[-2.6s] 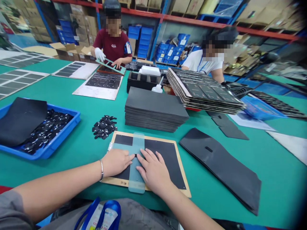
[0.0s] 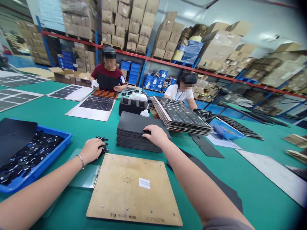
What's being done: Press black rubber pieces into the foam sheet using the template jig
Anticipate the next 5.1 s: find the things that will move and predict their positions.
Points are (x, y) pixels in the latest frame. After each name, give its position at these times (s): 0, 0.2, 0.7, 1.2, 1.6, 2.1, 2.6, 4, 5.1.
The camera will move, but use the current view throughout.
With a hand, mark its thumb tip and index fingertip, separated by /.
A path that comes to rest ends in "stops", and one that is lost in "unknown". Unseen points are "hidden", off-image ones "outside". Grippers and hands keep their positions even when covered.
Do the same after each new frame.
black foam sheet: (141, 125) (141, 125) (139, 124) (138, 119) (141, 123) (133, 198) (132, 187) (132, 186) (131, 184)
black foam sheet: hidden hidden hidden (138, 121) (142, 124) (133, 199) (132, 187) hidden hidden
left hand: (102, 146)/(105, 146) (101, 148)/(104, 147) (105, 149)/(108, 149) (113, 145)/(117, 144) (106, 126)/(119, 132) (114, 168)/(117, 165) (112, 158)/(114, 157) (112, 162)/(115, 158) (114, 183)/(115, 167)
right hand: (144, 134)/(144, 130) (144, 133)/(144, 130) (145, 130)/(144, 132) (149, 122)/(148, 124) (160, 141)/(157, 143) (137, 172)/(135, 167) (130, 158)/(134, 161) (131, 157)/(134, 160) (137, 168)/(138, 164)

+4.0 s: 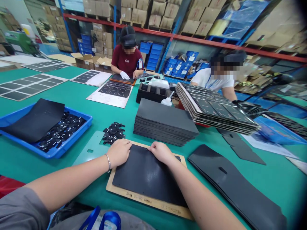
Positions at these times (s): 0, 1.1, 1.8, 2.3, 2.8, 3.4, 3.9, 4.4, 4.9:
left hand: (130, 149)/(133, 145) (132, 169)/(133, 154) (112, 207)/(123, 187) (111, 206)/(121, 194) (117, 182)/(119, 178) (108, 182)/(114, 173) (111, 183)/(114, 178) (112, 184)/(113, 186) (115, 195)/(124, 186)
right hand: (149, 148)/(152, 150) (156, 160)/(157, 155) (140, 213)/(135, 190) (148, 213)/(141, 198) (149, 189)/(147, 192) (147, 194)/(145, 193) (151, 186)/(149, 189) (149, 190)/(148, 193) (147, 193)/(147, 198)

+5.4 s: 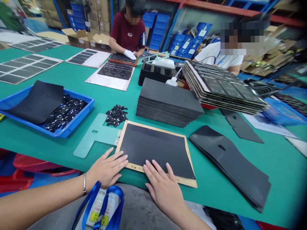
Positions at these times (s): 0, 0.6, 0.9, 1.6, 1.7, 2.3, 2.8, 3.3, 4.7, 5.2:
translucent green hinged T-shaped template: (97, 133) (98, 131) (144, 140) (146, 144) stops
small black oval rubber piece: hidden hidden hidden hidden hidden (115, 110) (138, 140) (142, 145) (141, 152) (137, 148)
left hand: (122, 175)/(129, 162) (103, 152)/(104, 143) (123, 152)/(127, 143) (120, 115)/(120, 112) (120, 115)/(120, 115) (117, 107)/(120, 110) (140, 140)/(140, 140) (138, 147)/(138, 144) (139, 152)/(140, 153) (138, 147)/(135, 149)
right hand: (149, 180)/(142, 165) (154, 169)/(149, 161) (174, 153)/(172, 141) (147, 157)/(145, 144) (147, 157)/(145, 144) (150, 152)/(147, 143) (142, 147)/(139, 147) (145, 145)/(145, 143) (145, 151)/(141, 152) (168, 146)/(165, 147)

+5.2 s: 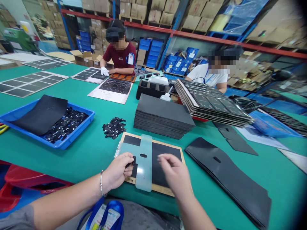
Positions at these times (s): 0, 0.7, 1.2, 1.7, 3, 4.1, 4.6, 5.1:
translucent green hinged T-shaped template: (141, 158) (141, 158) (141, 158) (141, 158) (141, 158) (120, 142) (138, 152) (144, 159)
black foam sheet: (154, 160) (154, 160) (154, 160) (154, 160) (154, 160) (151, 163) (269, 178) hidden
small black oval rubber piece: (134, 159) (143, 149) (145, 150) (148, 155) (146, 154) (145, 158) (234, 154) hidden
left hand: (135, 159)/(131, 160) (143, 149)/(140, 149) (143, 151)/(141, 151) (143, 154)/(147, 158) (137, 160)/(144, 157) (111, 167)/(115, 161) (135, 179)/(145, 175) (151, 185)/(153, 185)

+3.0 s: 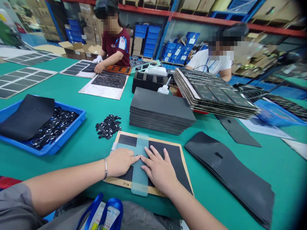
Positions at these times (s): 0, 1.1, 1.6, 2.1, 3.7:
translucent green hinged T-shaped template: (138, 160) (103, 152) (130, 163) (139, 165) (138, 165)
black foam sheet: (152, 162) (146, 165) (279, 179) hidden (235, 175)
small black oval rubber piece: (141, 157) (136, 166) (240, 155) hidden (221, 157)
left hand: (131, 162)/(140, 158) (96, 179)/(98, 174) (126, 190)/(136, 187) (145, 192)/(149, 190) (136, 169)/(139, 172)
right hand: (141, 165)/(139, 156) (180, 174)/(174, 169) outside unknown

